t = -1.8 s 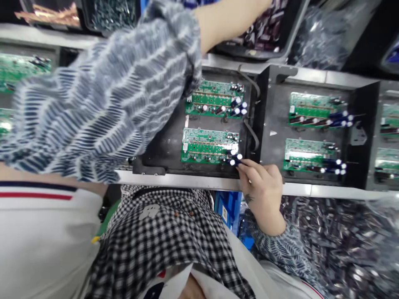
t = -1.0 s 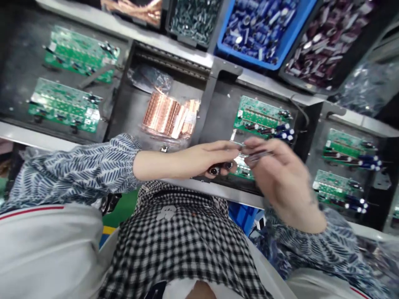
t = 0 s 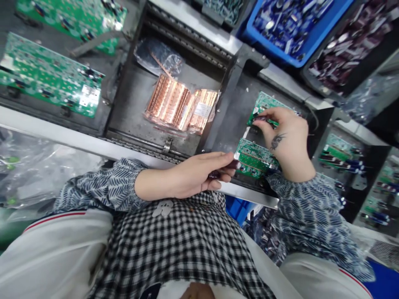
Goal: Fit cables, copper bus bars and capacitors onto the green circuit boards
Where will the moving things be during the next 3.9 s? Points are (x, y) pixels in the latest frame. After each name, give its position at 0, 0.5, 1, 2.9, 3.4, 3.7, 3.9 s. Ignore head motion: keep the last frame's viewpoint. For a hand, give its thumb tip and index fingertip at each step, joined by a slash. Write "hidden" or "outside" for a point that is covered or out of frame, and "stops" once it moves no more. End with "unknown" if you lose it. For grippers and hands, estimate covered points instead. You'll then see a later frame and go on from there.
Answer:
black tray with two green circuit boards: (53, 51) (53, 51) (54, 52) (165, 99) stops
maroon capacitor: (218, 174) (222, 175) (246, 167) hidden hidden hidden hidden
left hand: (240, 152)/(235, 166) (245, 154)/(233, 169) (122, 133)/(106, 106) unknown
right hand: (252, 121)/(256, 118) (248, 130)/(254, 114) (244, 170)/(243, 166) (219, 94)/(217, 80) (182, 86)/(181, 86) (181, 84)/(184, 86) (185, 87)/(187, 92)

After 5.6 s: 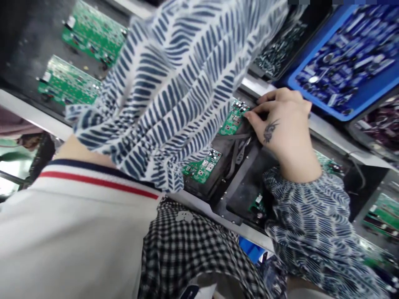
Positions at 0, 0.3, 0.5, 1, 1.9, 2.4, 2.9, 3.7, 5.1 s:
right hand: (246, 110)/(245, 117) (243, 107)/(247, 115) (242, 108)/(250, 119) (247, 113)/(253, 120) (229, 178)/(226, 178) (221, 166)/(221, 172) (221, 163)/(225, 166) (216, 162)/(220, 166) (304, 141)/(300, 142)

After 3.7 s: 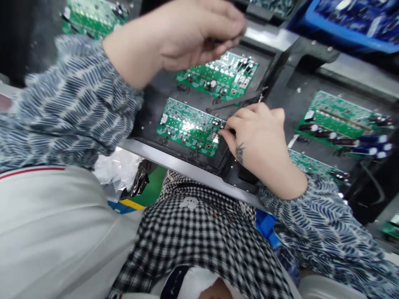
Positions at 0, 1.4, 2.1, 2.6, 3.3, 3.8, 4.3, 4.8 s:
left hand: (239, 25)/(239, 25) (288, 134)/(309, 134) (297, 132)/(298, 135) (293, 123)/(296, 131) outside unknown
right hand: (220, 129)/(226, 135) (333, 83)/(327, 92) (322, 91)/(320, 96) (316, 89)/(316, 96) (377, 86)/(385, 78) (350, 182)/(347, 178) (330, 173)/(322, 176) (306, 164)/(305, 163)

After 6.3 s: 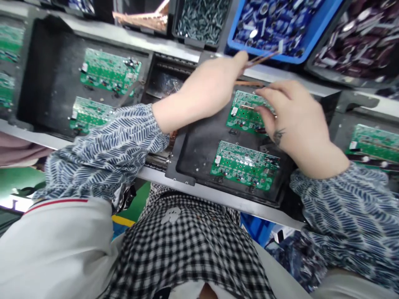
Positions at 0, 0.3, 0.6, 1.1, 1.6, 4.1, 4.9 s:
bunch of copper bus bars: (252, 65) (293, 91) (305, 76) (263, 69) (323, 75) hidden hidden
copper bus bar: (254, 109) (268, 112) (266, 114) (256, 110) hidden (259, 110) (259, 110)
copper bus bar: hidden hidden hidden hidden (308, 112) (246, 163) (246, 163)
left hand: (241, 75)/(247, 75) (270, 105)/(269, 109) (271, 95)/(271, 99) (247, 81)/(251, 91) (279, 99)/(276, 111) outside (280, 134)/(289, 142)
right hand: (255, 108)/(252, 99) (276, 113)/(270, 108) (275, 120)/(272, 116) (269, 127)/(261, 125) (310, 106)/(305, 98) (277, 92)/(283, 92) (328, 139)/(326, 127)

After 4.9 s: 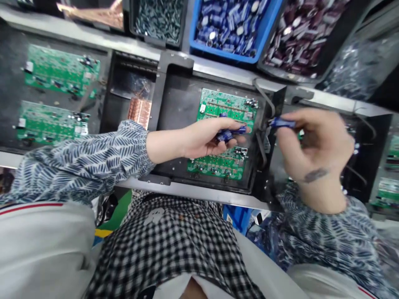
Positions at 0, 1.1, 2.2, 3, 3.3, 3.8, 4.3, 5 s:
handful of blue capacitors: (229, 134) (223, 146) (227, 147) (229, 147) (225, 123) (232, 125) (233, 148) (226, 151)
blue capacitor: (282, 123) (249, 117) stops
blue capacitor: hidden (237, 142) (244, 128) stops
blue capacitor: hidden hidden hidden (237, 155) (274, 129) (257, 121) (255, 121) (253, 124)
blue capacitor: hidden hidden hidden hidden hidden hidden (243, 151) (262, 126)
left hand: (240, 126)/(247, 133) (240, 135)/(237, 143) (238, 158)/(243, 140) (249, 147)/(253, 138) (230, 129)/(228, 127) (231, 139)/(228, 130) (236, 153)/(236, 154) (233, 163)/(243, 159)
right hand: (275, 128)/(271, 118) (241, 145)/(238, 141) (244, 127)/(249, 128) (238, 158)/(235, 154) (270, 136)/(276, 129) (259, 123)/(259, 116) (257, 122)/(258, 115) (257, 130)/(264, 121)

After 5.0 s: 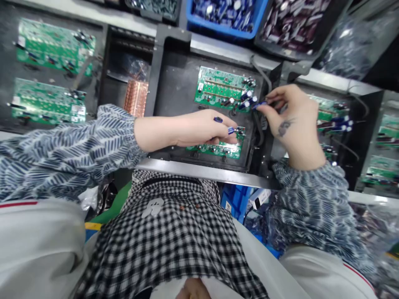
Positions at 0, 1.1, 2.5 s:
handful of blue capacitors: (224, 125) (211, 171) (228, 111)
blue capacitor: (260, 105) (251, 106) (251, 106)
blue capacitor: (231, 130) (243, 144) (237, 144)
left hand: (232, 136)/(241, 133) (233, 184)/(230, 165) (236, 111)/(235, 123)
right hand: (255, 108)/(261, 98) (241, 147)/(241, 144) (236, 156)/(238, 155)

